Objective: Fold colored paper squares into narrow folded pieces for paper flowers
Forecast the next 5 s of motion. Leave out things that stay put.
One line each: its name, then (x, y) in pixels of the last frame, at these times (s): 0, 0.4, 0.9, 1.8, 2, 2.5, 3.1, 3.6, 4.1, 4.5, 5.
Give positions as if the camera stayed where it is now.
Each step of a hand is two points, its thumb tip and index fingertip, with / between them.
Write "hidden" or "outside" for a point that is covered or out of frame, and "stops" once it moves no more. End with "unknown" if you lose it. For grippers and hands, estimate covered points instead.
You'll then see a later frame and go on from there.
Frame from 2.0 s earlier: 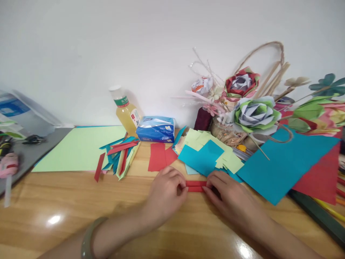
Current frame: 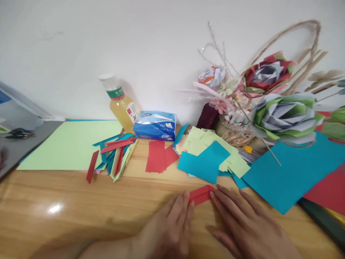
narrow folded red paper strip: (199, 196) (198, 202) (197, 199) (192, 198) (198, 197) (198, 198) (195, 205) (192, 210) (203, 213) (211, 213) (210, 201)
left hand: (187, 223)/(193, 204) (188, 220)/(195, 206) (188, 200)/(186, 207) (180, 193)/(184, 191) (188, 199)/(197, 193) (184, 201)/(186, 205) (184, 201)/(189, 210) (186, 205)/(185, 210) (195, 214)/(183, 216) (204, 220)/(179, 229) (211, 222)/(196, 236)
right hand: (217, 224)/(210, 197) (219, 215)/(203, 201) (210, 205)/(206, 206) (201, 189)/(207, 195) (204, 188)/(206, 193) (212, 194)/(207, 194) (204, 211)/(200, 219) (205, 212)/(203, 219) unknown

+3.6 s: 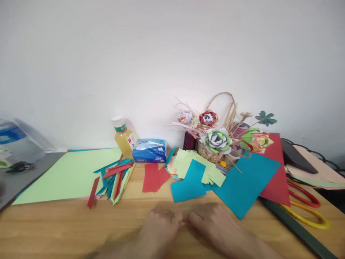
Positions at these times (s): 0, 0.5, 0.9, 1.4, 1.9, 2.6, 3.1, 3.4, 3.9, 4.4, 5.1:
narrow folded red paper strip: (183, 224) (191, 222) (193, 215) (193, 205) (192, 218) (195, 222) (197, 217) (195, 222) (108, 175) (117, 170) (117, 170)
small teal paper rectangle: (188, 191) (188, 191) (188, 191) (188, 191) (188, 191) (188, 191) (188, 191) (188, 191) (188, 191) (188, 191) (193, 182)
left hand: (177, 220)/(177, 225) (183, 222)/(175, 229) (186, 216)/(171, 235) (192, 218)/(186, 242) (191, 229)/outside (183, 222)/(183, 245) (182, 215)/(182, 238) (177, 223)/(177, 239) (98, 191)/(100, 190) (140, 182)/(140, 176) (142, 181)/(148, 177)

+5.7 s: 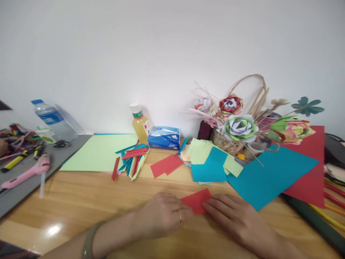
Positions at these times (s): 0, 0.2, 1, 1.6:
left hand: (187, 216)/(194, 215) (185, 207)/(191, 212) (180, 198)/(190, 202) (183, 202)/(189, 207)
right hand: (216, 213)/(203, 208) (211, 207)/(208, 212) (211, 194)/(213, 203) (211, 195)/(213, 198)

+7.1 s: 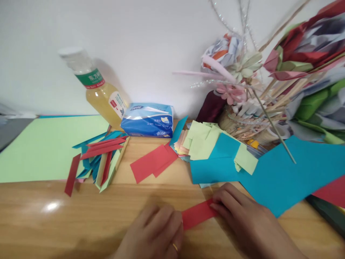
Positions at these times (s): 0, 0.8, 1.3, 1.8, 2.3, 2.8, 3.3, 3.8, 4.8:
red paper rectangle: (197, 214) (197, 214) (200, 213) (196, 219) (198, 219) (189, 230) (202, 227) (217, 224) (212, 229)
left hand: (173, 229)/(179, 225) (185, 242)/(190, 221) (182, 251)/(188, 226) outside/(179, 237) outside/(178, 237) (184, 251)/(189, 228) (195, 231)/(195, 238) (190, 207)/(196, 207) (190, 218)/(192, 223)
right hand: (213, 202)/(216, 207) (204, 258)/(190, 226) (222, 243)/(212, 213) (218, 248)/(209, 217) outside/(218, 224) (205, 235)/(194, 217) (210, 238)/(207, 236) (225, 217)/(209, 216) (224, 223)/(214, 213)

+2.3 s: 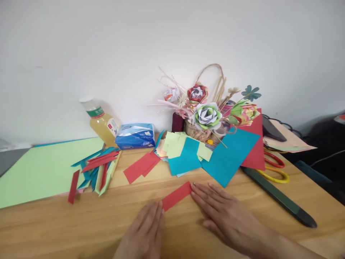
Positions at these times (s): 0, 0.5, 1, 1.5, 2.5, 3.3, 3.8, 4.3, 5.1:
red paper rectangle: (176, 196) (169, 202) (176, 195) (183, 189) (179, 189) (180, 181) (172, 181) (175, 184) (175, 194)
left hand: (157, 230)/(164, 214) (165, 211)/(169, 200) (171, 197)/(174, 206) (166, 181)/(170, 182) (165, 184)/(167, 188) (171, 188)/(172, 162) (174, 180)/(171, 162) (168, 171)/(168, 155) (165, 181)/(169, 180)
right hand: (203, 221)/(189, 195) (180, 202)/(174, 196) (181, 199)/(181, 202) (187, 183)/(181, 188) (184, 183)/(182, 183) (183, 178)/(189, 191) (178, 195)/(173, 192) (185, 183)/(177, 181) (180, 209)/(175, 211)

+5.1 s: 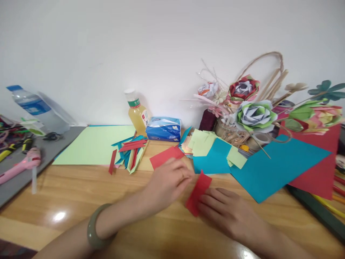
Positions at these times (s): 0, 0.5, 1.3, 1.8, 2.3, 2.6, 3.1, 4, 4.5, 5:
red paper rectangle: (199, 194) (197, 191) (196, 191) (197, 193) (196, 192) (196, 192) (196, 190) (197, 191) (197, 192) (192, 198)
left hand: (191, 178)/(195, 178) (180, 210)/(185, 207) (177, 207)/(184, 200) (180, 207)/(180, 208) (184, 218)/(185, 215) (184, 224)/(185, 217) (184, 219)/(190, 210) (187, 225)/(192, 210) (186, 223)/(186, 212) (189, 201)/(184, 195)
right hand: (204, 210)/(196, 210) (199, 205)/(200, 209) (195, 210)/(193, 210) (199, 206)/(196, 211) (197, 205)/(201, 214) (197, 202)/(200, 212) (198, 201)/(200, 210) (198, 200)/(198, 208) (204, 200)/(205, 206) (201, 216)/(193, 221)

